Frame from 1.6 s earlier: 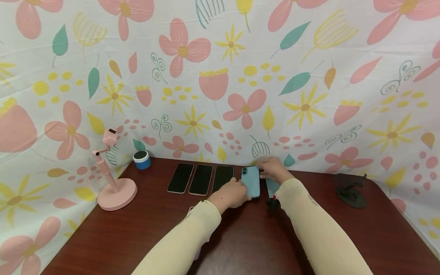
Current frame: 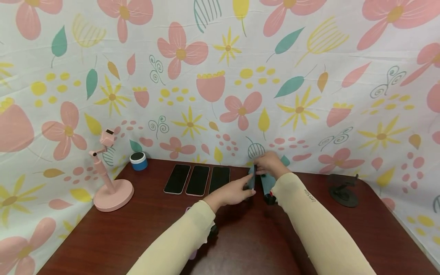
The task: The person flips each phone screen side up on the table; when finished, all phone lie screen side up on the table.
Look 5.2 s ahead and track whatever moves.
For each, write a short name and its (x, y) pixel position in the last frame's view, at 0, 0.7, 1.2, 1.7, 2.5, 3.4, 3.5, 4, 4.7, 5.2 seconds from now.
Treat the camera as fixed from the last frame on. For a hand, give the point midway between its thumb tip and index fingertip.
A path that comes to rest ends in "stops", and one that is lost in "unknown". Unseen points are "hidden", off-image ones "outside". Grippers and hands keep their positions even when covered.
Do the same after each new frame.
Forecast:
light blue smartphone: (252, 180) (249, 182) (249, 183) (247, 183) (245, 184) (244, 184) (244, 185) (244, 179) stops
left hand: (261, 182) (256, 181) (254, 184) (251, 185) (247, 189) (245, 195) (245, 195) (246, 192) (265, 188) (276, 193)
right hand: (262, 162) (256, 162) (257, 162) (254, 164) (253, 171) (252, 173) (252, 173) (255, 168) (273, 164) (278, 170)

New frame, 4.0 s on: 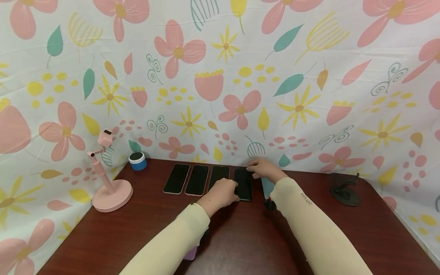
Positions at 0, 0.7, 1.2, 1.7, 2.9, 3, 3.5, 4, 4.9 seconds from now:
left hand: (246, 192) (265, 187) (275, 193) (279, 194) (273, 202) (273, 202) (273, 202) (274, 199) (279, 197)
right hand: (255, 168) (273, 164) (278, 169) (280, 170) (279, 170) (280, 169) (277, 168) (281, 169) (282, 167)

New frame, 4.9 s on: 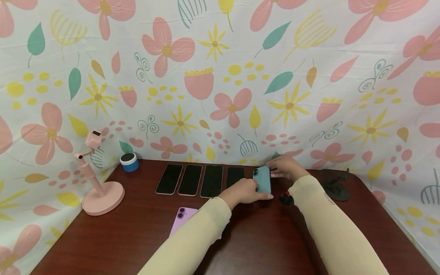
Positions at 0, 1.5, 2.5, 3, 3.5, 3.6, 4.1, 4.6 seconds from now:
left hand: (272, 194) (265, 180) (258, 183) (259, 186) (261, 190) (261, 190) (261, 194) (262, 183)

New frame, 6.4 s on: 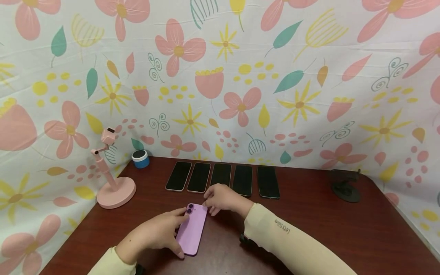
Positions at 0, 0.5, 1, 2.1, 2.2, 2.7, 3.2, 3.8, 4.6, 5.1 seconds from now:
purple smartphone: (192, 229) (194, 224) (196, 221) (201, 217) (202, 216) (210, 213) (212, 210) (214, 207) (213, 202) (214, 200)
left hand: (195, 236) (199, 233) (202, 231) (203, 230) (203, 229) (205, 226) (206, 222) (208, 217) (205, 212) (202, 209)
right hand: (210, 203) (213, 203) (215, 203) (217, 200) (217, 199) (216, 194) (216, 190) (213, 187) stops

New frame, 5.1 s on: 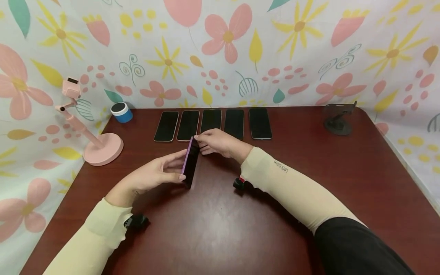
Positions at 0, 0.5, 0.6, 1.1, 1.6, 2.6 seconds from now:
purple smartphone: (190, 162) (189, 164) (189, 164) (186, 167) stops
left hand: (194, 164) (190, 165) (189, 166) (186, 169) (186, 173) (185, 178)
right hand: (202, 139) (203, 142) (202, 143) (202, 147) (203, 148) (203, 152)

